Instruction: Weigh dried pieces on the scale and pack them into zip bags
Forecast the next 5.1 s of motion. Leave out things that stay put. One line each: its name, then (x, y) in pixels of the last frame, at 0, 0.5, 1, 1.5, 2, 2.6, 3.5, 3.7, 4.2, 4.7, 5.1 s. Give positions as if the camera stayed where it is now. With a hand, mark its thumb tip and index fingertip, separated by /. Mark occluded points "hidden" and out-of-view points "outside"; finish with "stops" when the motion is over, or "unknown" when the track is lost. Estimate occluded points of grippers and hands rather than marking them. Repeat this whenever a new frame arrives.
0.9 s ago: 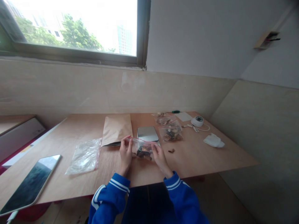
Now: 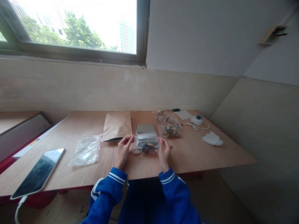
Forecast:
clear zip bag of dried pieces: (146, 146) (147, 146) (146, 147) (145, 146) (140, 147) (139, 147) (137, 148) (136, 148) (137, 148) (138, 148) (140, 149)
left hand: (133, 138)/(134, 138) (136, 139)/(136, 138) (136, 139)/(136, 140) (136, 139)/(135, 139) (135, 142)/(136, 140) (133, 141)/(133, 140) (134, 141)/(134, 143) (133, 141)/(133, 143) (131, 141)/(132, 142) (130, 141)/(132, 143) (128, 141)/(132, 144)
right hand: (161, 140)/(158, 139) (160, 139)/(158, 139) (159, 139)/(156, 139) (158, 140)/(156, 139) (138, 138)/(138, 141) (140, 139)/(141, 141) (136, 139)/(136, 140) (138, 139)/(135, 140) (140, 140)/(139, 143) (143, 142)/(140, 144) (149, 142)/(146, 144)

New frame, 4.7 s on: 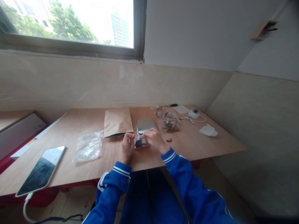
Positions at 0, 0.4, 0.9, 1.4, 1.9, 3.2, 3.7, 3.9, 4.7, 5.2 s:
clear zip bag of dried pieces: (141, 141) (143, 142) (156, 135) (170, 124) stops
brown kraft paper pouch: (118, 122) (118, 122) (118, 122) (118, 122) (118, 122) (122, 124) stops
left hand: (132, 136)/(133, 137) (130, 136)/(133, 139) (136, 138)/(138, 144) (135, 137)/(136, 142) (130, 135)/(134, 137) (120, 126)/(121, 123) (123, 132)/(124, 127) (123, 132)/(123, 127) (113, 124)/(112, 122) (118, 130)/(119, 127)
right hand: (144, 137)/(141, 138) (150, 136)/(147, 138) (166, 125)/(164, 127) (179, 119)/(183, 113) (168, 126)/(169, 122) (123, 135)/(125, 139) unknown

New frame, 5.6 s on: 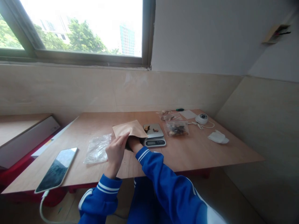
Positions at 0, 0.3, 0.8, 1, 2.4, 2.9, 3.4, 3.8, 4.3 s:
brown kraft paper pouch: (129, 132) (129, 130) (131, 125) (131, 124) (130, 125) (131, 131) (129, 128) stops
small bunch of brown dried slices: hidden hidden (136, 127) (146, 126) (153, 127) stops
long tan dried slice: hidden hidden hidden hidden hidden hidden hidden (150, 132) (156, 134)
left hand: (126, 136)/(127, 133) (124, 134)/(125, 131) (127, 123)/(126, 121) (126, 122)/(125, 120) (126, 129)/(125, 125) (124, 137)/(126, 132) (124, 134)/(125, 130) (124, 129)/(123, 126) (124, 129)/(124, 126)

